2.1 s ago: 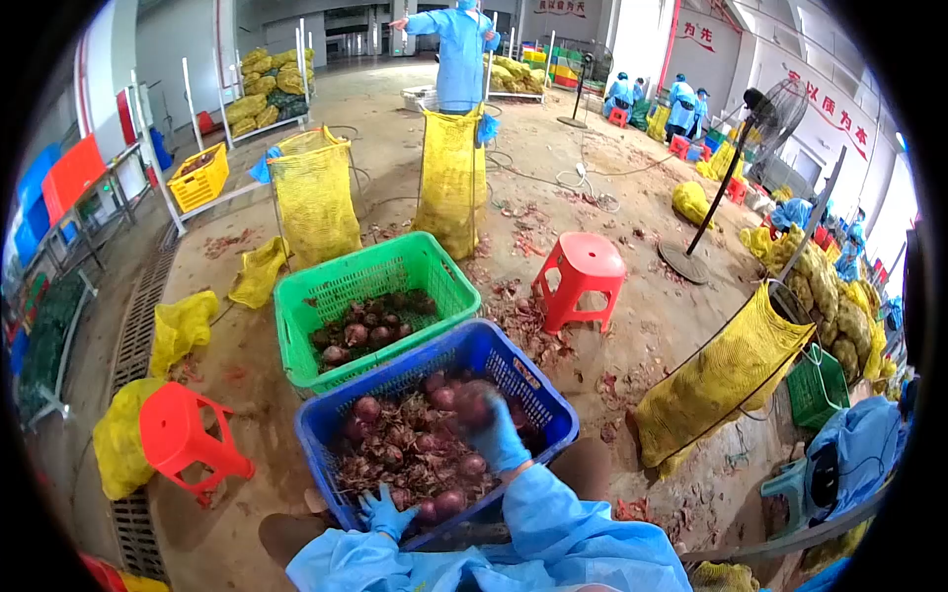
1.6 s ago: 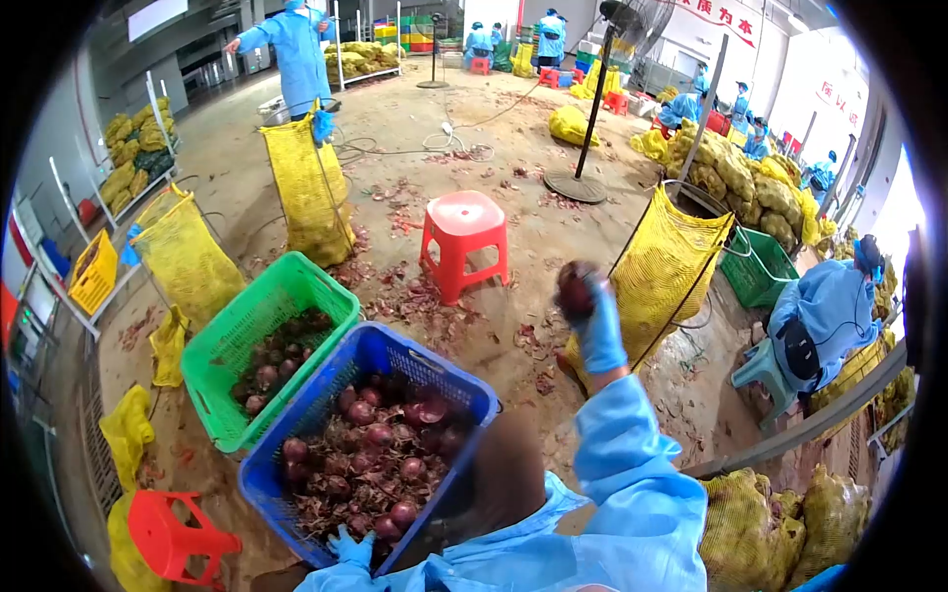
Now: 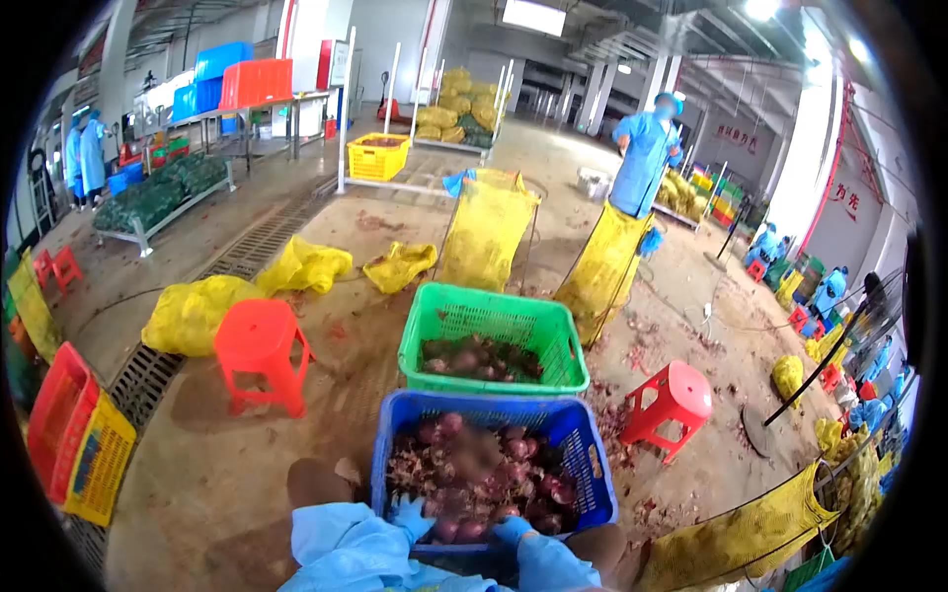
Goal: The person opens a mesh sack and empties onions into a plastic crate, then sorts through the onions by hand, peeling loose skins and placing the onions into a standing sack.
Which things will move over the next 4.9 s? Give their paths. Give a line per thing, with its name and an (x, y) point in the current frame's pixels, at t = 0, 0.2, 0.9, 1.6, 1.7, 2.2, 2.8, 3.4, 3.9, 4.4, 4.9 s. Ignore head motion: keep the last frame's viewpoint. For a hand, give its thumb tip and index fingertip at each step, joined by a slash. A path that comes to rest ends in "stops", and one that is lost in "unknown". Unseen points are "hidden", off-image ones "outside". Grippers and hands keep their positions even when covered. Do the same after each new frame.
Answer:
red onion: hidden hidden (406, 501) (424, 496) (427, 495) (440, 491) (448, 487) (453, 476) (472, 478) (491, 485) (739, 478)
red onion: (471, 528) (471, 528) (471, 528) (481, 507) (483, 504) (490, 489) (483, 488) (490, 477) (505, 457) (508, 471) (768, 471)
left hand: (436, 517)/(422, 495) (423, 498)/(416, 483) (404, 484)/(409, 480) (413, 511)/(413, 498) (426, 510)/(418, 493) (422, 475)/(442, 477) (438, 482)/(452, 473) (457, 478)/(449, 459) (480, 496)/(460, 459) (497, 503)/(485, 464) (483, 472)/(474, 460)
right hand: (489, 527)/(493, 525) (500, 527)/(503, 524) (468, 535)/(473, 523) (473, 531)/(481, 519) (484, 519)/(489, 512) (510, 482)/(491, 482) (503, 488)/(482, 475) (508, 479)/(482, 471) (525, 465)/(493, 454) (523, 482)/(490, 472) (770, 482)/(764, 467)

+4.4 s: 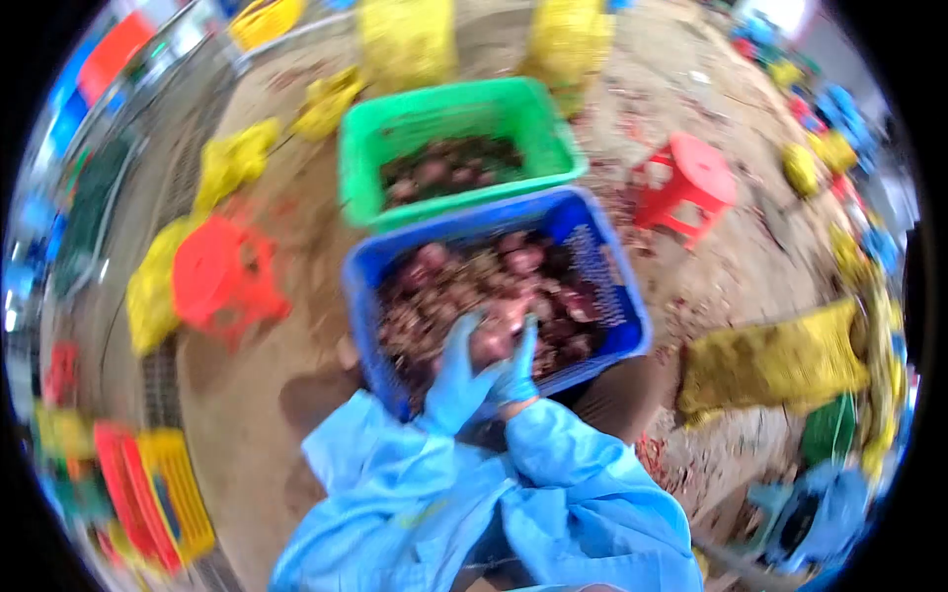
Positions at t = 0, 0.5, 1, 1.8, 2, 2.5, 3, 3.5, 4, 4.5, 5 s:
red onion: (489, 343) (787, 311) hidden hidden hidden hidden hidden hidden hidden hidden hidden
red onion: (508, 314) (817, 317) hidden hidden hidden hidden hidden hidden hidden hidden hidden
red onion: hidden hidden hidden hidden (470, 351) (447, 350) (458, 336) (476, 269) (503, 291) (555, 376) (499, 377)
red onion: (432, 256) (432, 256) (432, 256) (432, 256) (432, 256) (432, 256) (432, 256) (431, 260) (438, 320) (458, 358) (457, 389)
left hand: (503, 365)/(474, 318) (478, 320)/(466, 303) (488, 264)/(480, 226) (456, 323)/(450, 294) (380, 338)/(373, 324) (439, 405)/(427, 399) (434, 372)/(419, 356) (434, 274)/(395, 259) (418, 323)/(443, 309) (420, 332)/(469, 322) (428, 358)/(476, 346)
right hand: (531, 318)/(489, 313) (819, 327)/(813, 304) (869, 345)/(874, 345) (541, 331)/(544, 322) (526, 308)/(540, 296) (459, 393)/(476, 367) (503, 341)/(484, 344) (532, 317)/(508, 311) (543, 306)/(522, 291) (549, 341)/(525, 302) (497, 325)/(491, 302)

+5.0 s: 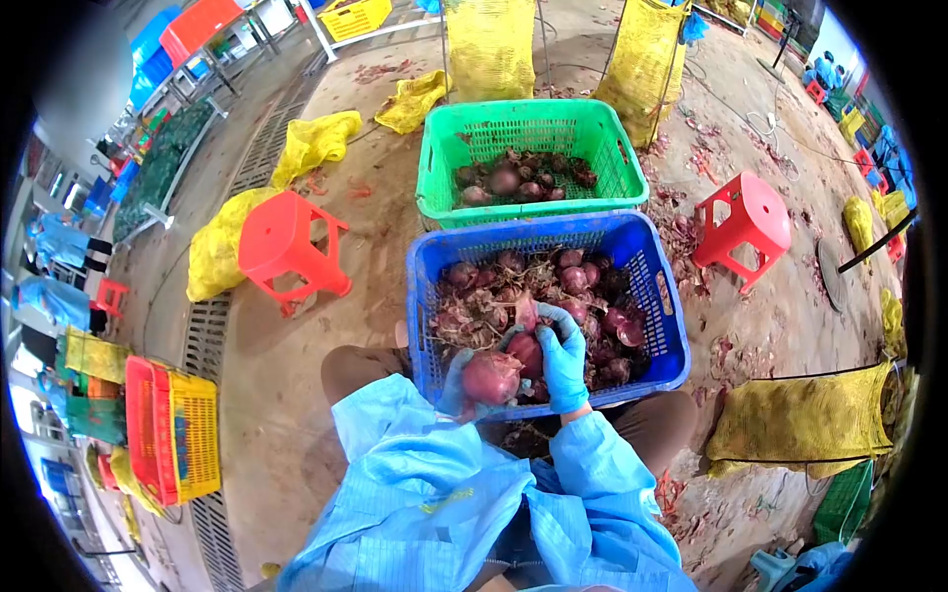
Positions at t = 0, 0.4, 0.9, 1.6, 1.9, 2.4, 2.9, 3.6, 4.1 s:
red onion: (523, 354) (490, 347) (471, 315) (687, 324) (847, 343) hidden hidden hidden hidden
red onion: (490, 377) (477, 376) (478, 348) (643, 317) (798, 338) (877, 435) hidden hidden hidden
red onion: hidden hidden hidden hidden hidden hidden hidden (558, 328) (537, 267)
left hand: (469, 346)/(517, 345) (460, 342)/(505, 339) (464, 313)/(502, 308) (589, 344)/(584, 290) (709, 335)/(726, 275) (538, 311)/(537, 268) (477, 351)/(468, 324) (459, 300)/(451, 286) (470, 276)/(458, 268)
right hand: (541, 328)/(539, 306) (550, 310)/(544, 298) (549, 317)/(536, 303) (661, 332)/(621, 288) (788, 361)/(780, 319) unknown

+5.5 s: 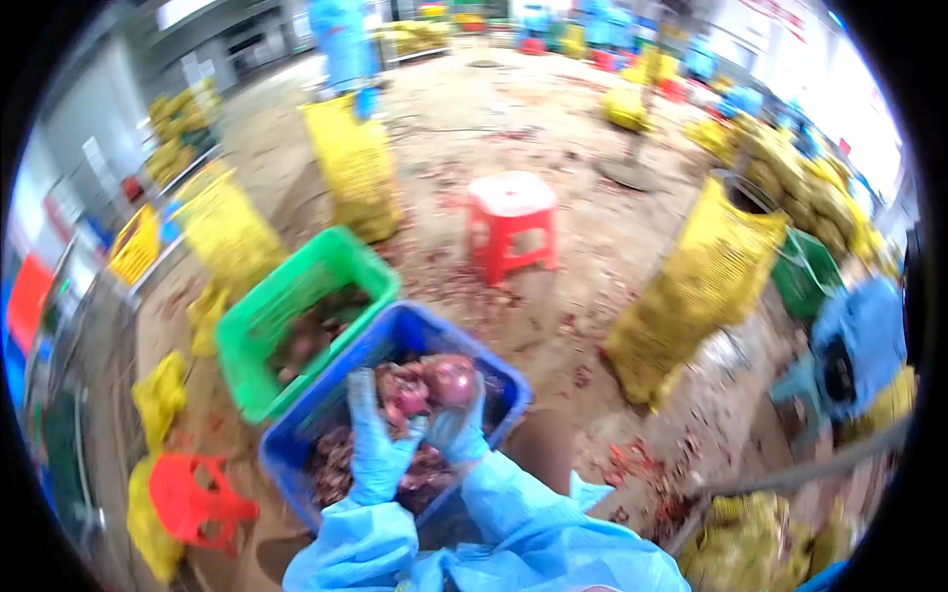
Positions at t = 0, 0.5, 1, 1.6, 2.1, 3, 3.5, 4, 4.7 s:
red onion: (450, 380) (769, 163) hidden hidden hidden hidden hidden hidden hidden
red onion: (403, 394) (741, 172) hidden hidden hidden hidden hidden hidden hidden
red onion: hidden hidden hidden (369, 498) (384, 495) (345, 481) (448, 381) (776, 192) hidden
red onion: (389, 389) (389, 389) (389, 389) (387, 392) (393, 376) (369, 449) (477, 343) (800, 176) hidden
left hand: (418, 421)/(365, 382) (353, 442)/(317, 422) (369, 505)/(349, 497) (373, 511)/(367, 501) (360, 486)/(378, 477) (345, 483)/(316, 463) (373, 480)/(347, 456) (337, 489)/(329, 484) (392, 513)/(384, 500)
right hand: (487, 374)/(430, 362) (781, 162)/(755, 153) (513, 329)/(505, 316) (386, 402)/(382, 378) (391, 390)/(388, 376) (383, 440)/(353, 448) (504, 348)/(458, 342) (788, 171)/(794, 175) (467, 399)/(464, 396)

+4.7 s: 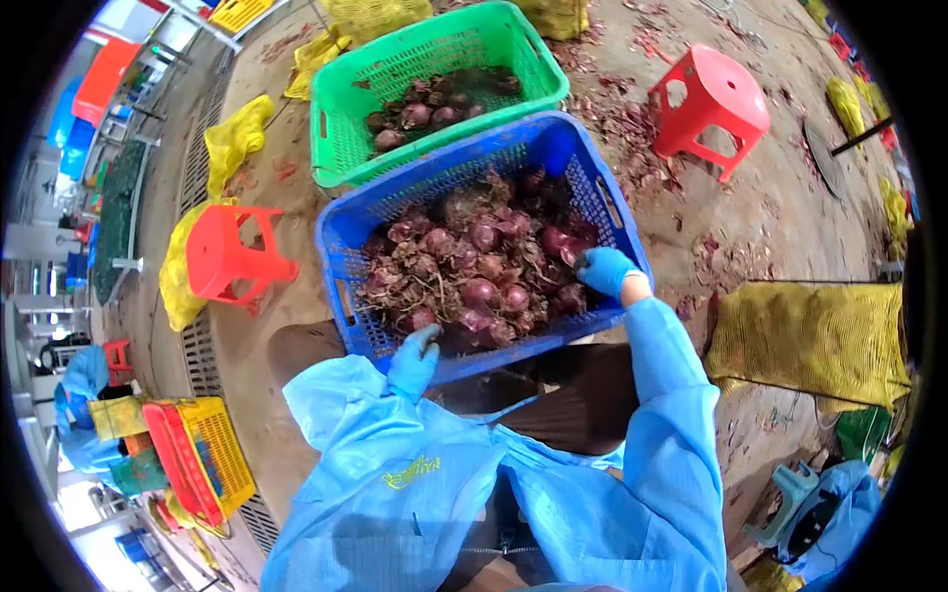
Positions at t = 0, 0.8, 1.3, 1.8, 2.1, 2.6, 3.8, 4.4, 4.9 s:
red onion: (575, 255) (555, 216) (609, 251) (489, 328) (497, 342) hidden hidden hidden hidden
red onion: (478, 293) (487, 292) (508, 289) (445, 297) (458, 302) hidden hidden hidden hidden
red onion: hidden hidden hidden hidden hidden hidden (471, 294) (521, 295) (506, 311)
red onion: hidden hidden hidden hidden hidden hidden (420, 265) (438, 246) (438, 244)
left hand: (432, 348)/(432, 328) (500, 300)/(509, 290) (512, 309)/(500, 270) (446, 325)/(431, 274) (462, 319)/(457, 275) (416, 281)/(415, 256) (392, 344)/(393, 331) (430, 240)/(435, 231) (442, 251)/(443, 244)
right hand: (581, 268)/(579, 261) (574, 203)/(557, 194) (635, 228)/(607, 218) (486, 298)/(463, 290) (515, 305)/(491, 310) unknown

